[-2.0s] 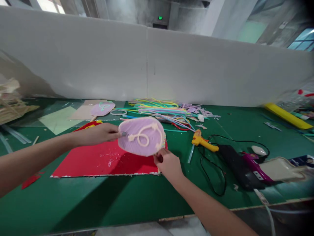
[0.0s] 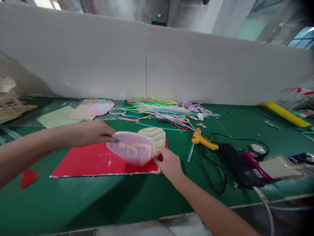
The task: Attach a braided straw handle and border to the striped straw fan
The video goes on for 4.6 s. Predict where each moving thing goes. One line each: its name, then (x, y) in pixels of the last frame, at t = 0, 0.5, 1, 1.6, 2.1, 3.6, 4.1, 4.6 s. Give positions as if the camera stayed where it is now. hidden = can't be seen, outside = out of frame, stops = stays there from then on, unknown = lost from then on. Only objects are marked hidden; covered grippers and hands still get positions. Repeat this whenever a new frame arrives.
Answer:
purple straw fan with cream border and braided handle: (132, 147) (130, 144) (129, 141) (126, 139) (124, 137) (126, 138) (127, 149) (118, 137)

